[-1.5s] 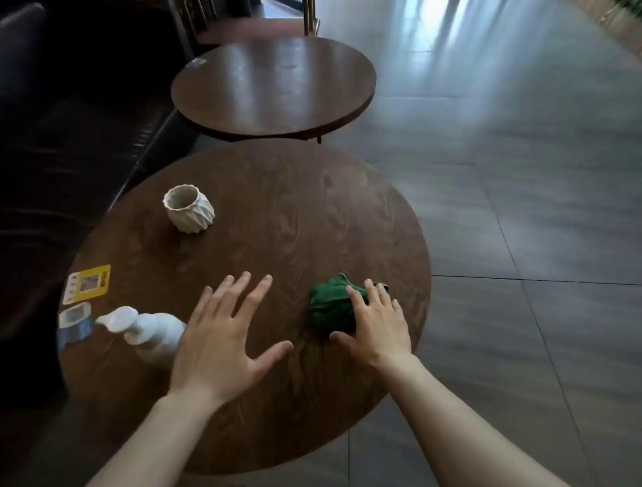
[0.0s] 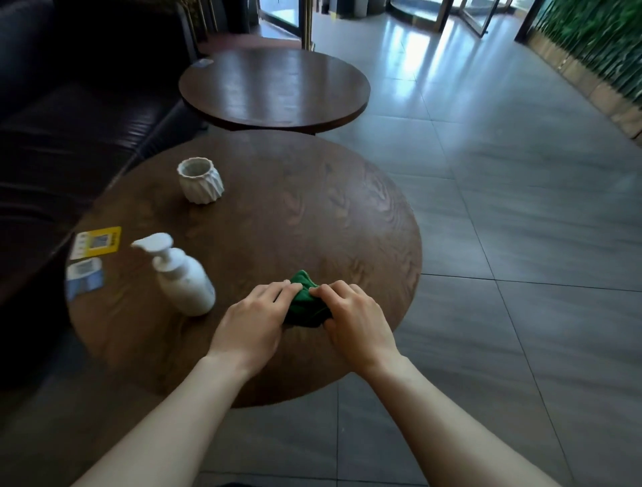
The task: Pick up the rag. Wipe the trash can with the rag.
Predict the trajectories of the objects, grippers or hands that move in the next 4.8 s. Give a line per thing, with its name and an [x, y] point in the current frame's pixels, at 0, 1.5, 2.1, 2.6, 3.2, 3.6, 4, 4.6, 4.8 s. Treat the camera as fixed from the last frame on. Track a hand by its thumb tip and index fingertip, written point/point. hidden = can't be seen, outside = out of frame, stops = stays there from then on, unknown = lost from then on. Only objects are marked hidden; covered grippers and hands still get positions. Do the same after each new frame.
green rag: [306, 302] outside outside outside outside outside outside outside outside
left hand: [285, 316]/[298, 278] outside outside outside outside outside outside outside outside
right hand: [330, 314]/[314, 288] outside outside outside outside outside outside outside outside

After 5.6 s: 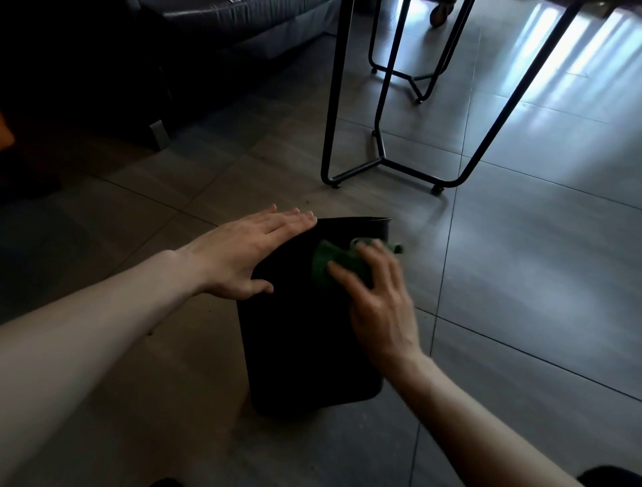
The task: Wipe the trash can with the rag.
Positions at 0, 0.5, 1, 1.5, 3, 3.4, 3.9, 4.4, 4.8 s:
green rag: [346, 263] [364, 241] [345, 270] [346, 283] [403, 248] [432, 267] [379, 198] [327, 314] [325, 213]
black trash can: [311, 316] [314, 316] [313, 316] [310, 313] [294, 314] [324, 304] [315, 302] [300, 296] [298, 300]
left hand: [274, 289]/[314, 214] [276, 288]/[314, 213] [277, 288]/[315, 213] [276, 289]/[317, 212] [235, 295]/[275, 223] [316, 288]/[335, 203] [329, 274]/[327, 190] [280, 247]/[289, 173] [277, 249]/[285, 175]
right hand: [342, 290]/[338, 261] [361, 262]/[356, 235] [346, 294]/[337, 271] [340, 318]/[327, 300] [383, 245]/[374, 235] [372, 235]/[368, 222] [373, 204]/[373, 158] [319, 367]/[292, 341] [330, 249]/[316, 209]

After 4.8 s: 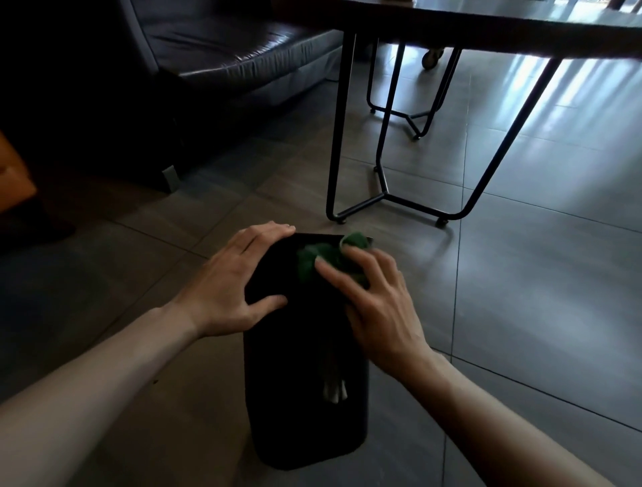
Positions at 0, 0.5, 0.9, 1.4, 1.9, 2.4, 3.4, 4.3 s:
green rag: [331, 261] [327, 341] [325, 393] [334, 256] [352, 239] [320, 373] [333, 285] [324, 370]
right hand: [338, 297]/[322, 258] [330, 384]/[302, 366] [327, 443]/[296, 423] [324, 314]/[318, 264] [358, 280]/[351, 236] [312, 416]/[290, 406] [329, 330]/[310, 303] [330, 404]/[306, 394]

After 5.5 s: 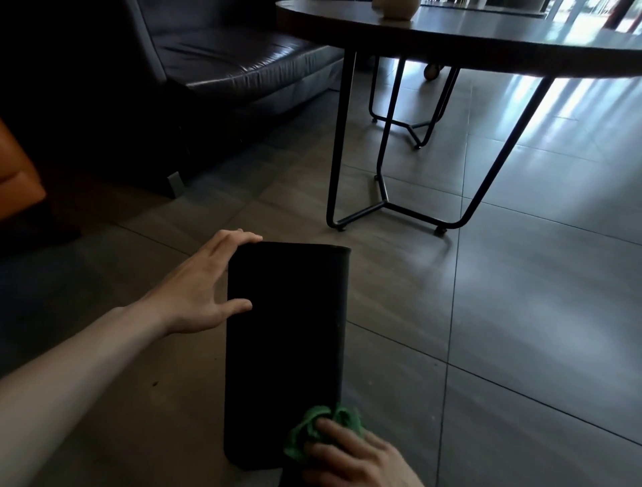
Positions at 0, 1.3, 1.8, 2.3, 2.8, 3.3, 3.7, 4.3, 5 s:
green rag: [321, 434] [397, 311] [382, 288] [336, 336] [355, 296] [369, 275] [344, 387] [351, 365] [357, 286]
black trash can: [286, 353] [322, 360] [335, 356] [325, 361] [325, 363] [326, 363] [332, 359] stops
left hand: [253, 306]/[262, 237] [290, 299]/[296, 235] [310, 320]/[327, 261] [281, 320]/[293, 263] stops
right hand: [319, 485]/[299, 476] [368, 290]/[360, 279] [385, 270]/[375, 260] [317, 390]/[295, 351] [329, 341]/[318, 301] [358, 302]/[345, 273] [338, 420]/[314, 407] [338, 394]/[317, 382] [342, 322]/[329, 286]

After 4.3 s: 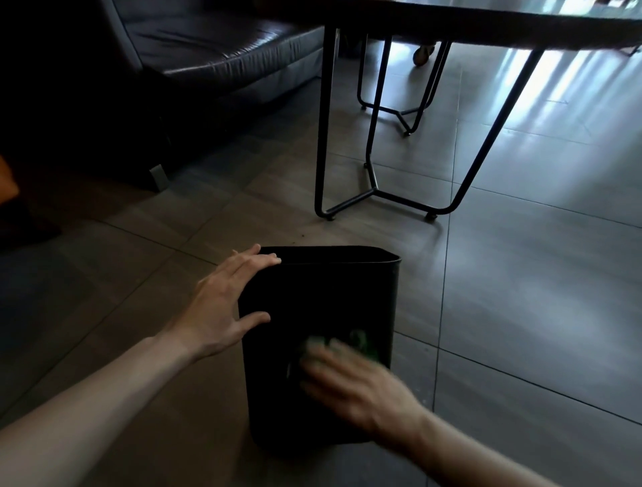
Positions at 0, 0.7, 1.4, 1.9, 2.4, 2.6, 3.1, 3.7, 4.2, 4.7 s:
green rag: [339, 353] [342, 273] [345, 276] [391, 329] [405, 266] [387, 284] [417, 309] [407, 269] [384, 275] [372, 358]
black trash can: [318, 346] [317, 347] [317, 345] [315, 351] [293, 353] [287, 356] [348, 351] [356, 358] [345, 356] [345, 356]
left hand: [271, 314]/[277, 256] [269, 314]/[277, 256] [270, 315]/[277, 256] [267, 316]/[276, 260] [223, 324]/[230, 269] [214, 326]/[223, 270] [309, 284]/[318, 225] [345, 319]/[351, 239] [319, 306]/[328, 229] [324, 310]/[334, 233]
right hand: [325, 383]/[305, 372] [329, 310]/[314, 273] [327, 319]/[312, 284] [420, 343]/[393, 315] [419, 269]/[382, 246] [377, 278]/[363, 263] [381, 291]/[380, 277] [396, 247]/[389, 234] [374, 325]/[352, 275] [341, 415]/[314, 400]

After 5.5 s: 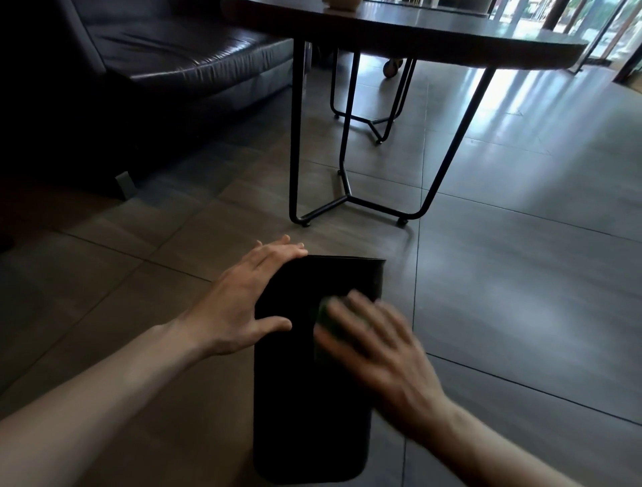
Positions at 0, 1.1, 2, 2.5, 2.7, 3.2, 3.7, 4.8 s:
green rag: [339, 323] [338, 362] [358, 331] [361, 282] [364, 343] [380, 339] [440, 324] [406, 278]
black trash can: [314, 370] [317, 367] [319, 367] [321, 365] [322, 364] [318, 364] [294, 360] [352, 269]
left hand: [294, 322]/[306, 246] [289, 324]/[306, 251] [287, 326]/[308, 253] [288, 331]/[307, 255] [289, 328]/[307, 253] [283, 331]/[304, 256] [234, 335]/[261, 271] [324, 298]/[307, 235]
right hand: [345, 355]/[322, 326] [325, 395]/[294, 377] [326, 365]/[306, 341] [367, 305]/[361, 274] [367, 368]/[361, 337] [381, 338]/[389, 303] [410, 269]/[414, 271] [392, 275]/[396, 266]

